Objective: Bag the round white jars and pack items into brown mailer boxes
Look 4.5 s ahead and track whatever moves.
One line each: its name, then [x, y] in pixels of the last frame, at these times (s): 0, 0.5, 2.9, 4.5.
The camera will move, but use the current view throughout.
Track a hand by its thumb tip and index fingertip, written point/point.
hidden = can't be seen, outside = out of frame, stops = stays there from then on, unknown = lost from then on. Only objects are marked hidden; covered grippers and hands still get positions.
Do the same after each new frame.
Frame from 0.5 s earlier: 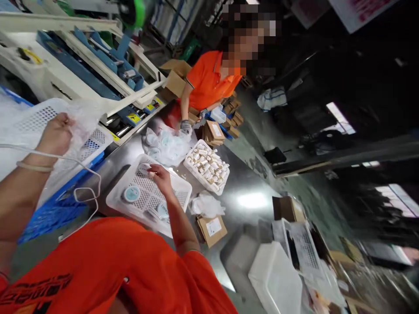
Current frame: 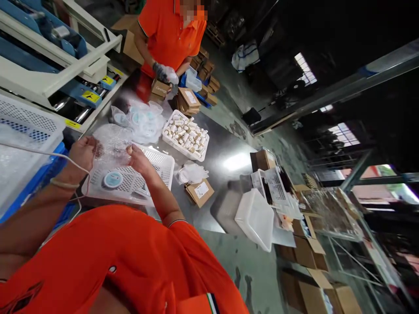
round white jar with blue label: [113, 180] [113, 180] [134, 118] hidden
clear plastic bag: [113, 144] [117, 153] [134, 114] hidden
left hand: [100, 135]/[93, 142] [114, 163]/[112, 162] unknown
right hand: [115, 147]/[122, 148] [123, 146]/[124, 157] [135, 136]/[132, 127] outside

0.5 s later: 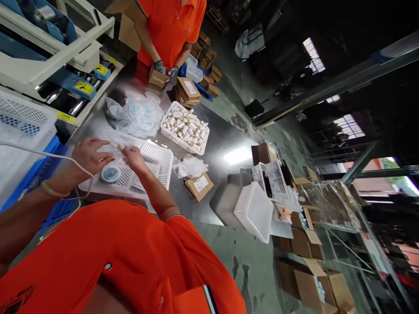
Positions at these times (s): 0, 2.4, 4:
round white jar with blue label: [111, 174] [129, 109] hidden
clear plastic bag: [113, 147] [129, 105] hidden
right hand: [119, 139]/[120, 150] [131, 128]/[128, 119] outside

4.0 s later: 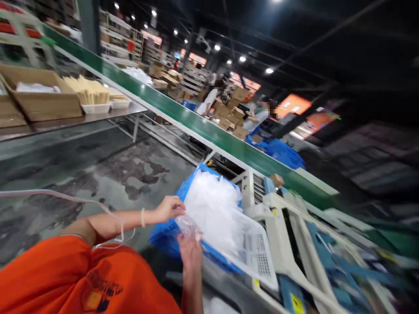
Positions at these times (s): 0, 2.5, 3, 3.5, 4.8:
clear plastic bag: hidden [201, 177] outside outside outside
left hand: [185, 214]/[184, 212] [197, 190]/[209, 181] [230, 303]/[233, 313] outside [241, 232]/[231, 228]

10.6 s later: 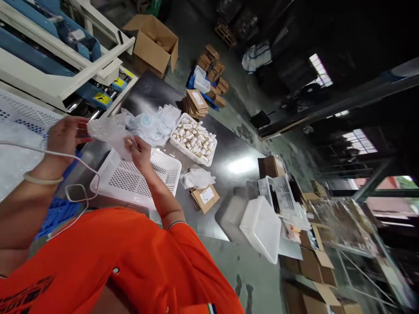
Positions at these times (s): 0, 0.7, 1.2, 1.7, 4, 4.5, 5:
white perforated plastic basket: [136, 177] [136, 177] [136, 177] [136, 177] [297, 222] [271, 224] [271, 224]
brown mailer box: [206, 197] [206, 197] [206, 197] [206, 197] [206, 197] [206, 197] [219, 203]
round white jar: hidden hidden [131, 149] [125, 157] hidden hidden hidden
clear plastic bag: [110, 132] [119, 145] [109, 160] [116, 153] hidden hidden hidden
left hand: [79, 113]/[85, 125] [131, 167]/[118, 162] [96, 163]/[100, 157] [115, 161]/[122, 158] unknown
right hand: [121, 137]/[123, 143] [121, 146]/[127, 157] [131, 152]/[136, 149] [127, 160]/[126, 152] [291, 254]/[289, 250] [226, 210]/[225, 209] [224, 217]/[221, 214]

